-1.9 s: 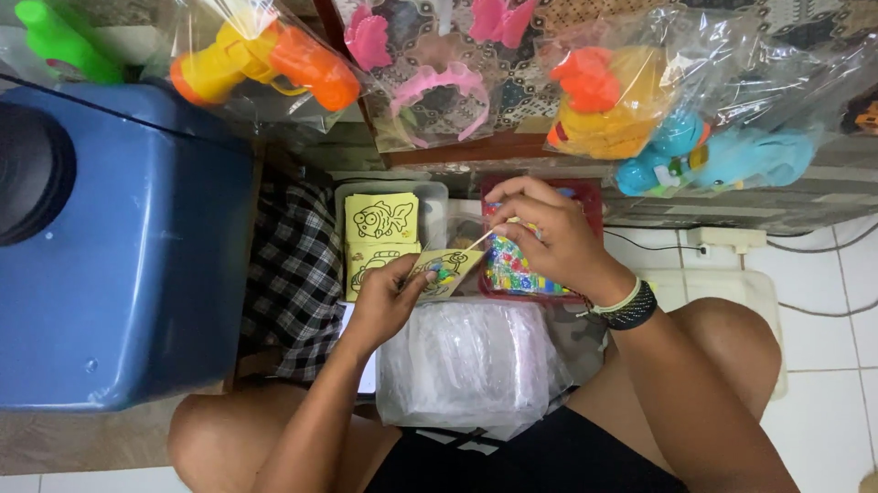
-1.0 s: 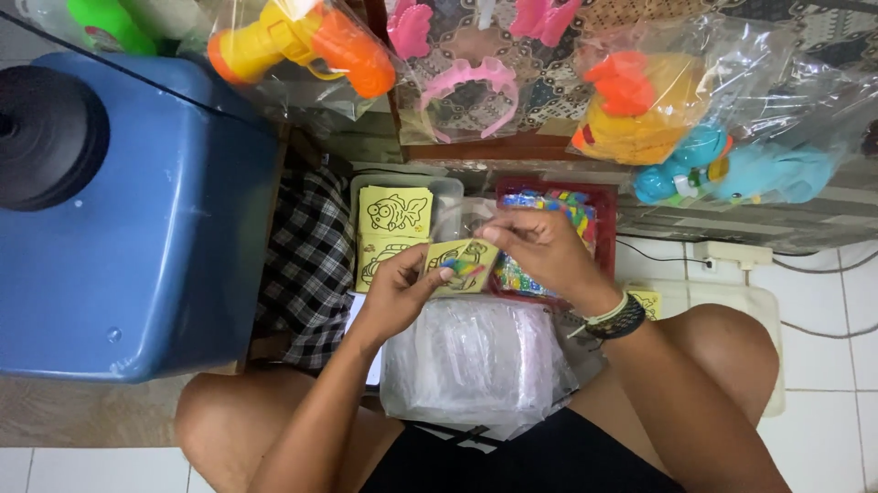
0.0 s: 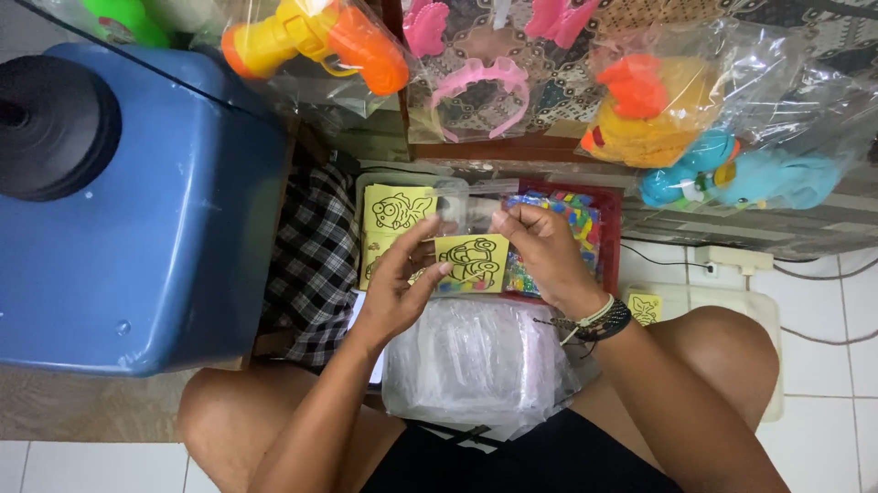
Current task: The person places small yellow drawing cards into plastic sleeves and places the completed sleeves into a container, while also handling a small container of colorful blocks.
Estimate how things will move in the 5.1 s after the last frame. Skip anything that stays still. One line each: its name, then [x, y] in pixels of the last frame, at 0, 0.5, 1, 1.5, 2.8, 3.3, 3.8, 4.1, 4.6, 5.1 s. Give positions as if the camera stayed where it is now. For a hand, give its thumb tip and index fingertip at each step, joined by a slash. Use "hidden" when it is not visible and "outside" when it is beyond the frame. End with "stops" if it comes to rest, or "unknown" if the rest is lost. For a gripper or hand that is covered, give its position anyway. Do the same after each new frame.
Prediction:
yellow car card in clear sleeve: [471, 263] [458, 264] [472, 272] [470, 275] [473, 257] [503, 247] [866, 277] [723, 350] [637, 366] [639, 363]
left hand: [446, 266]/[436, 216] [437, 252]/[444, 232] [451, 262]/[456, 245] [448, 258]/[451, 249] [449, 254]/[444, 256] [469, 274]/[466, 266] [468, 346]/[471, 319] [411, 346]/[414, 320] [391, 342]/[393, 330] [437, 353]/[455, 337]
right hand: [498, 215]/[493, 231] [491, 256]/[485, 222] [507, 266]/[497, 249] [497, 260]/[490, 247] [498, 243]/[502, 244] [532, 231]/[536, 229] outside [745, 361]/[749, 360] [658, 375]/[651, 370] [650, 364]/[659, 356]

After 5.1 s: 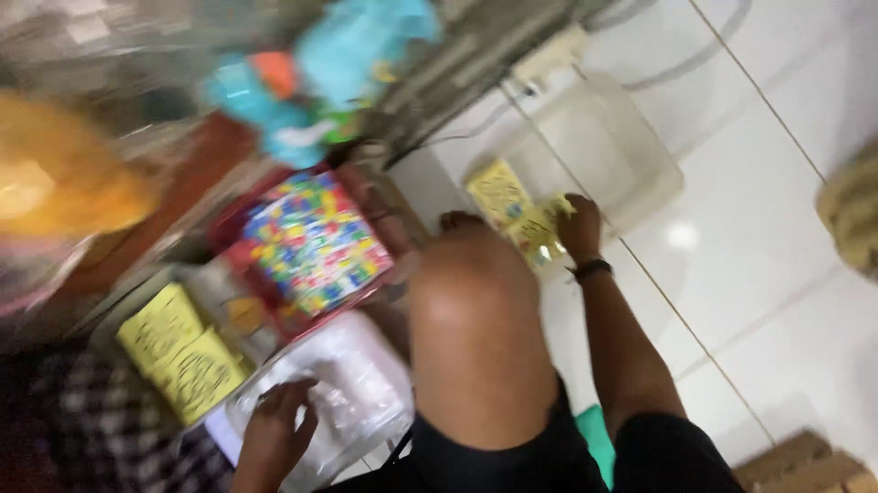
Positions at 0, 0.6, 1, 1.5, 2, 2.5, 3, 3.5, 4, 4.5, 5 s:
clear plastic sleeve: hidden hidden [159, 430] [234, 406] [145, 444] [170, 412] [147, 386] [144, 411] [165, 392] [171, 394] [22, 418]
left hand: [308, 411]/[313, 383] [256, 438]/[240, 425] [138, 466]/[116, 437] [162, 476]/[178, 455] [115, 448]/[118, 433] [136, 425]/[107, 393] [127, 407]/[143, 390] [110, 413]/[143, 405] [157, 414]/[167, 386] [183, 405]/[178, 383] [60, 437]/[59, 434]
right hand: [563, 213]/[567, 197] [178, 359]/[122, 327] [183, 411]/[188, 391] [281, 342]/[276, 335] [307, 390]/[310, 365] [185, 389]/[184, 383] [173, 397]/[162, 356] [167, 411]/[136, 396] [179, 388]/[167, 375] [177, 396]/[178, 392] [164, 366]/[154, 364]

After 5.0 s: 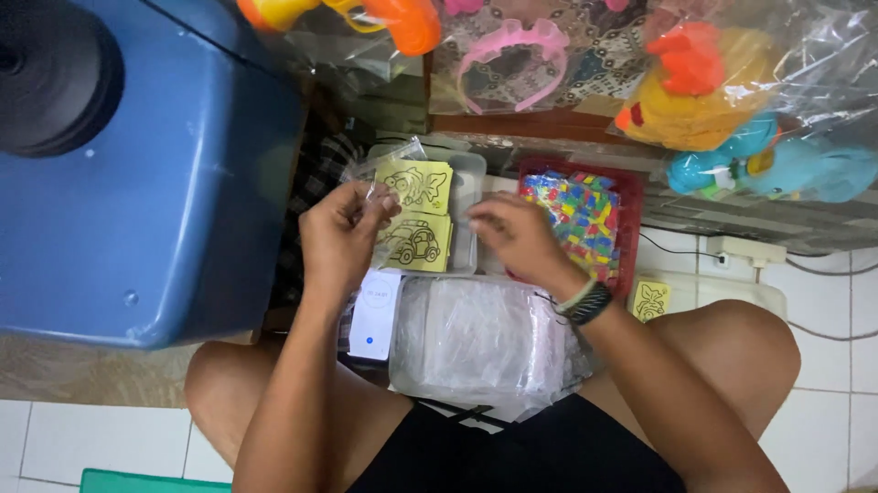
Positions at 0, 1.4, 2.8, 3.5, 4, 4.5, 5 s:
yellow fish drawing card: [413, 186] [399, 182] [521, 178] [510, 180] [504, 203] [498, 214] [482, 242]
clear plastic sleeve: [388, 171] [387, 178] [473, 249] [476, 254] [472, 263] stops
left hand: [390, 204]/[392, 203] [383, 208]/[384, 194] [472, 261]/[479, 237] [467, 264]/[478, 229] [470, 271]/[483, 243] [466, 252]/[475, 239] [466, 255]/[465, 260]
right hand: [472, 224]/[466, 216] [439, 216]/[444, 202] [549, 180]/[556, 175] [550, 179]/[553, 169] [536, 193]/[537, 178] [533, 201]/[530, 183] [513, 215]/[500, 200]

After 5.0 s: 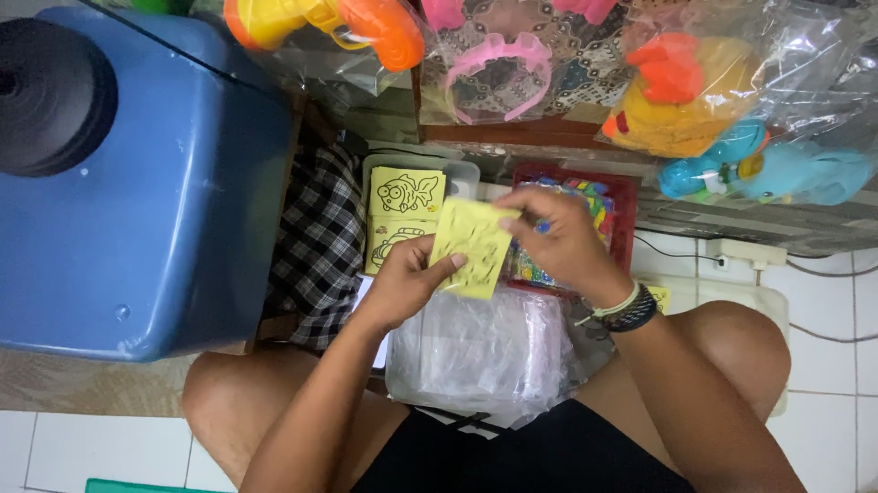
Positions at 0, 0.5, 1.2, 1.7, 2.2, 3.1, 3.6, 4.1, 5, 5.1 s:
yellow fish drawing card: [472, 248] [448, 288] [457, 275] [439, 252] [431, 246] [463, 256] stops
clear plastic sleeve: [466, 268] [452, 279] [459, 264] [444, 238] [437, 229] [473, 248] stops
strip of small colorful packets: hidden hidden hidden hidden hidden [516, 226] [527, 207] [506, 228] [512, 218] [504, 231]
left hand: [459, 261]/[459, 266] [453, 256]/[461, 247] [454, 267]/[452, 267] [434, 245]/[431, 232] [428, 237]/[427, 230] [446, 257]/[456, 242] stops
right hand: [504, 221]/[491, 207] [472, 272]/[468, 252] [479, 249]/[474, 243] [552, 205]/[549, 196] [550, 232]/[540, 232] [513, 225]/[510, 220] [528, 196]/[526, 196] [508, 222]/[508, 219] [517, 210]/[516, 211] [509, 223]/[513, 223]

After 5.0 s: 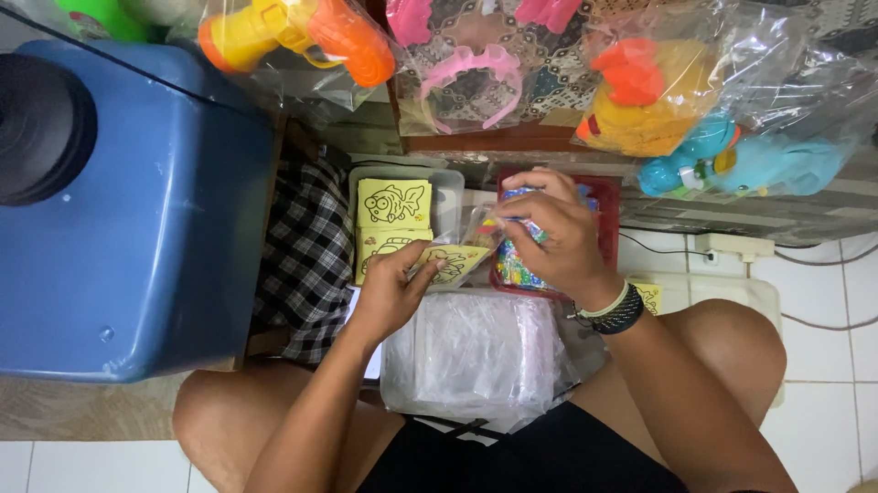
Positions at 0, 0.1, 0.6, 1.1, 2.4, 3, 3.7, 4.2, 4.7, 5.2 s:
yellow fish drawing card: [451, 263] [451, 264] [453, 272] [446, 267] [408, 240] [415, 247] [439, 257] [459, 270] [450, 263] [450, 267]
clear plastic sleeve: [458, 252] [457, 253] [456, 261] [450, 254] [414, 219] [421, 225] [445, 241] [463, 259] [454, 248] [450, 253]
strip of small colorful packets: [494, 223] [487, 236] [479, 247] [468, 238] [434, 249] [442, 255] [455, 262] [475, 284] [458, 279] [465, 278]
left hand: [438, 266]/[445, 253] [438, 267]/[445, 254] [443, 273]/[447, 255] [445, 262]/[448, 253] [397, 233]/[393, 223] [403, 238]/[405, 229] [426, 255]/[434, 240] [449, 267]/[453, 257] [442, 261]/[445, 244] [425, 247]/[435, 250]
right hand: [498, 216]/[497, 216] [492, 229]/[496, 229] [483, 248]/[481, 240] [471, 250]/[469, 217] [489, 260]/[487, 245] [484, 248]/[488, 244] [545, 182]/[545, 185] [474, 247]/[476, 243] [477, 242]/[470, 242] [468, 240]/[463, 244]

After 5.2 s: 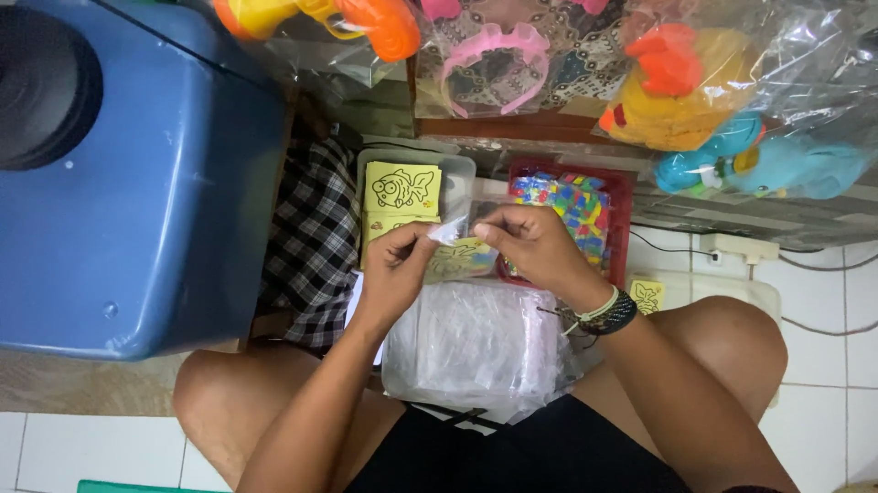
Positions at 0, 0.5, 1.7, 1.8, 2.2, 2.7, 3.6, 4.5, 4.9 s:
yellow fish drawing card: [461, 257] [464, 254] [461, 257] [462, 256] [450, 236] [451, 230] [803, 317] [638, 354] [640, 354]
clear plastic sleeve: [462, 244] [469, 236] [461, 254] [462, 254] [451, 233] [453, 228] [806, 318] [638, 354] [640, 354]
strip of small colorful packets: [476, 270] [487, 270] [490, 267] [491, 267] [476, 246] [486, 238] [805, 340] hidden hidden
left hand: [436, 237]/[447, 240] [450, 246]/[447, 195] [444, 241]/[439, 240] [446, 247]/[447, 233] [434, 241]/[432, 239] [445, 239]/[435, 252] [456, 337]/[469, 309] [437, 344]/[440, 328] [452, 338]/[450, 329]
right hand: [481, 232]/[476, 235] [503, 201]/[497, 222] [490, 228]/[491, 227] [493, 222]/[491, 223] [478, 228]/[485, 220] [483, 219]/[485, 217] [817, 336]/[822, 332] [648, 367]/[647, 364] [649, 371]/[673, 363]

